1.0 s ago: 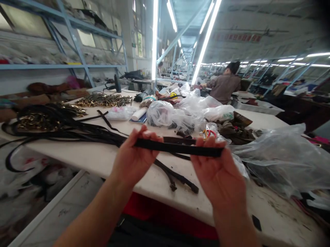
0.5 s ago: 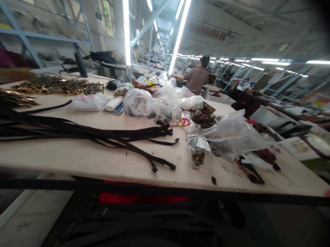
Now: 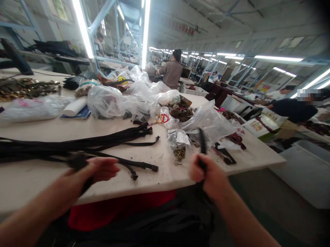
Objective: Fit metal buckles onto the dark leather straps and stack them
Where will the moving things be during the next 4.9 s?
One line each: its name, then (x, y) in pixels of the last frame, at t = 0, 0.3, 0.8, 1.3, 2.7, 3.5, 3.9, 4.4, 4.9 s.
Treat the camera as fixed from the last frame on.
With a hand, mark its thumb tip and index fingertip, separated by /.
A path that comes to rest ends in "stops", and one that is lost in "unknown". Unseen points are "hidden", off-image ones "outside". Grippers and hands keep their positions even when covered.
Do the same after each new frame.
dark strap with slider buckle: (85, 180) (132, 167) (138, 172) (145, 177) (138, 167) (137, 185) (141, 177) (138, 171) (123, 173)
left hand: (105, 159)/(113, 162) (144, 156)/(144, 157) (147, 164)/(144, 170) (151, 169)/(154, 180) (136, 164)/(141, 157) (139, 182)/(133, 185) (140, 179)/(136, 183) (139, 175)/(137, 177) (98, 171)/(97, 165)
right hand: (199, 156)/(195, 166) (150, 182)/(148, 177) (174, 151)/(176, 150) (164, 159)/(163, 161) (139, 161)/(140, 168) (141, 187)/(136, 192) (148, 177)/(143, 172) (143, 174)/(139, 167) (141, 176)/(137, 167)

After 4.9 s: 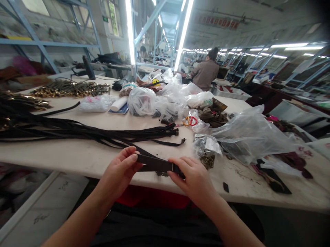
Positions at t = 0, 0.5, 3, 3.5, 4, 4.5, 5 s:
dark strap with slider buckle: (157, 165) (157, 175) (125, 141) (145, 139) (163, 137) (162, 150) (167, 155)
orange and red scissors: (190, 121) (190, 121) (190, 121) (186, 119) (205, 130) (191, 169) (187, 174)
left hand: (140, 157)/(138, 152) (156, 165)/(155, 173) (133, 136)/(135, 140) unknown
right hand: (171, 171)/(168, 162) (176, 193)/(163, 183) (194, 138)/(193, 133) (188, 114)/(191, 113) (198, 122)/(197, 120) (181, 179)/(178, 158) (175, 182)/(175, 162)

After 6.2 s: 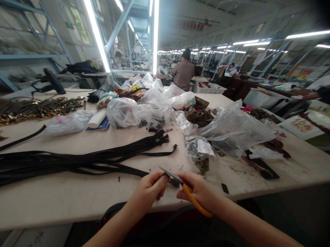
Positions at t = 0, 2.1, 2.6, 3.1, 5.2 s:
dark strap with slider buckle: (167, 179) outside hidden hidden hidden
orange and red scissors: (186, 189) (177, 125) stops
dark strap with slider buckle: hidden hidden hidden (89, 154) (165, 198)
right hand: (177, 198)/(173, 181) outside outside (161, 184)/(156, 181) (194, 192)/(182, 177)

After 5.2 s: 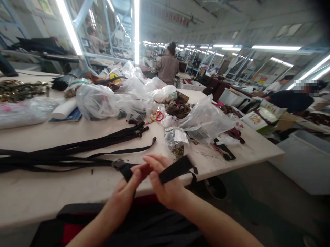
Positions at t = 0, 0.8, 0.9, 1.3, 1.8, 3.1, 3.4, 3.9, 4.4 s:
dark strap with slider buckle: (131, 178) (127, 176) (124, 176) (123, 184) (126, 184) (127, 184) (128, 184) (127, 184) (129, 181)
left hand: (142, 171)/(147, 167) (136, 168)/(137, 170) (135, 168)/(135, 171) (133, 174)/(136, 174) (135, 176)/(138, 176) (137, 178)/(139, 180) (137, 178)/(138, 180) (137, 178)/(138, 181) (142, 177)/(139, 180)
right hand: (158, 169)/(149, 159) (177, 149)/(179, 150) (179, 146)/(180, 148) (179, 146)/(180, 147) (177, 157)/(175, 155) (180, 151)/(181, 153) (179, 149)/(181, 150) (179, 151)/(178, 151) (178, 150)/(179, 151)

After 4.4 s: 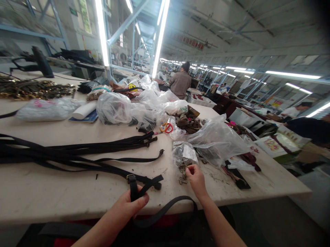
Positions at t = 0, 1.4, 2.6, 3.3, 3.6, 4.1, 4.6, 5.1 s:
dark strap with slider buckle: (136, 196) (134, 200) (135, 197) (134, 208) (137, 207) (131, 194) (143, 197) (145, 204)
small metal buckle: hidden (183, 171) (158, 178) (156, 197) (145, 209) hidden hidden hidden
left hand: (151, 194)/(146, 197) (146, 196)/(145, 201) (142, 190)/(145, 200) (139, 208)/(136, 221) (143, 205)/(139, 222) (141, 196)/(147, 195) (127, 197)/(142, 180) (139, 204)/(145, 197)
right hand: (187, 168)/(187, 169) (185, 172)/(182, 167) (158, 183)/(162, 182) (157, 203)/(158, 199) (151, 210)/(147, 201) (161, 186)/(157, 197) (152, 194)/(154, 205) (151, 203)/(151, 211)

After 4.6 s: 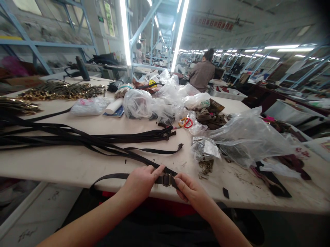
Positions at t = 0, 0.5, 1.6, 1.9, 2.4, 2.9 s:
dark strap with slider buckle: (166, 180) (168, 186) (169, 191) (169, 193) (169, 197) (168, 190)
left hand: (152, 179)/(164, 166) (162, 186)/(167, 181) unknown
right hand: (175, 178)/(176, 189) (175, 184)/(174, 192) (177, 193)/(170, 188) (176, 194)/(171, 190) (176, 197)/(170, 192) (173, 191)/(169, 185)

